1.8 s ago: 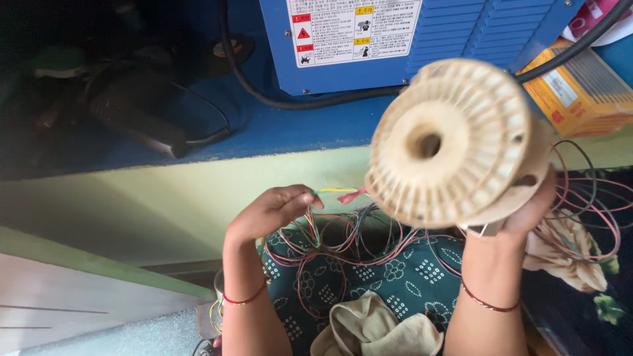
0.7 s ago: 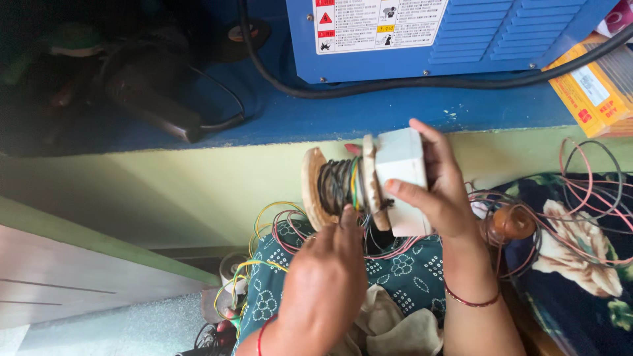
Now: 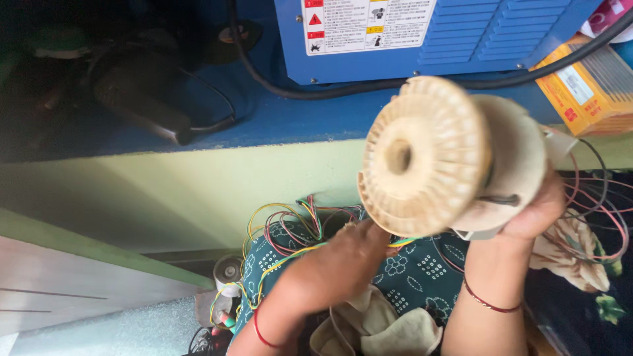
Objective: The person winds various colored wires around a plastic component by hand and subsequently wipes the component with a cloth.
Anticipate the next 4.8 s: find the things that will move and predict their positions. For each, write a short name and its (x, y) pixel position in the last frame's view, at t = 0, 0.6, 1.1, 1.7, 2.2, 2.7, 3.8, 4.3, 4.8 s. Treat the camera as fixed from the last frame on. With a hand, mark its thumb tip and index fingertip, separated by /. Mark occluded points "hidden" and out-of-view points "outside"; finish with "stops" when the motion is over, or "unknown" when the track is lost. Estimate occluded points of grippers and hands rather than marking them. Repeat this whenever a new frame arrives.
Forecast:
cream plastic spool with white box base: (453, 160) (375, 233) (350, 216) (410, 167) (486, 144) (401, 220) (357, 193) (417, 158) (444, 151)
yellow and green twisted wire: (396, 243) (318, 213) (329, 232) (399, 209) (430, 232) (416, 213) (347, 190) (421, 183) (444, 196)
left hand: (386, 256)/(388, 229) (313, 197)/(298, 194) (313, 203)/(302, 215) (384, 261)/(388, 216) (406, 244)/(406, 240) (345, 208)/(343, 198) (357, 231)/(352, 217) (418, 269)/(425, 233) (405, 260)/(423, 219)
right hand: (549, 164)/(518, 119) (419, 218)/(382, 156) (363, 224)/(357, 154) (455, 172)/(466, 115) (571, 161)/(546, 117) (474, 217)/(437, 135) (385, 198)/(394, 134) (466, 166)/(470, 112) (516, 162)/(501, 110)

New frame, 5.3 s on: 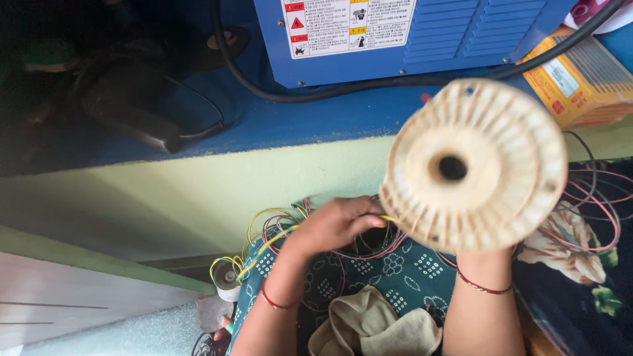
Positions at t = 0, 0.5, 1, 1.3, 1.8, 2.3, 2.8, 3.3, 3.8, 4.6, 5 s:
cream plastic spool with white box base: (473, 166) (384, 236) (365, 209) (366, 188) (412, 154) (422, 178) (368, 225) (356, 219) (361, 200) (461, 149) (459, 147)
yellow and green twisted wire: (388, 219) (370, 229) (352, 214) (353, 191) (404, 178) (433, 178) (363, 234) (339, 230) (345, 205) (447, 158) (476, 169)
left hand: (381, 223)/(380, 212) (295, 195)/(292, 193) (315, 214)/(307, 208) (347, 254)/(350, 213) (391, 227)/(379, 219) (353, 217)/(352, 213) (321, 202)/(311, 199) (317, 213)/(309, 214) (335, 245)/(327, 211) (395, 235)/(376, 215) (376, 213)/(382, 212)
right hand: (532, 150)/(497, 109) (444, 223)/(391, 161) (396, 207)/(380, 146) (397, 195)/(402, 127) (457, 165)/(467, 107) (487, 175)/(466, 112) (419, 232)/(388, 159) (388, 235)/(372, 162) (394, 229)/(407, 143) (516, 180)/(549, 109) (540, 168)/(512, 120)

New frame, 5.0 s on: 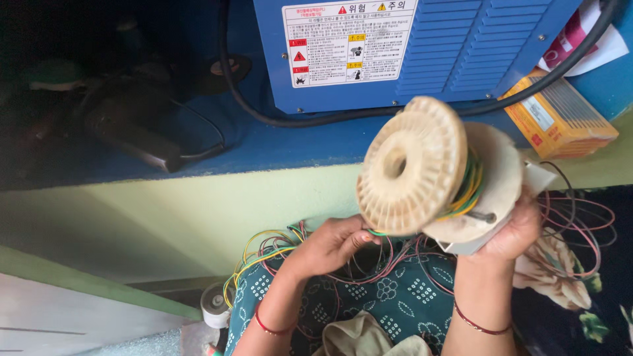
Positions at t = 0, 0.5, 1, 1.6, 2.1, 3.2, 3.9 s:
cream plastic spool with white box base: (447, 175) (373, 249) (358, 233) (373, 203) (445, 177) (363, 233) (363, 223)
yellow and green twisted wire: (463, 196) (368, 254) (339, 241) (350, 205) (451, 191) (345, 244) (339, 230)
left hand: (371, 234)/(377, 234) (304, 200)/(291, 201) (318, 218)/(301, 218) (357, 262)/(328, 239) (384, 254)/(369, 245) (300, 223)/(287, 221) (315, 240)/(307, 240)
right hand: (518, 196)/(493, 152) (420, 245)/(386, 176) (390, 241)/(378, 175) (401, 215)/(420, 153) (510, 197)/(499, 147) (395, 243)/(380, 178) (393, 244)/(397, 169)

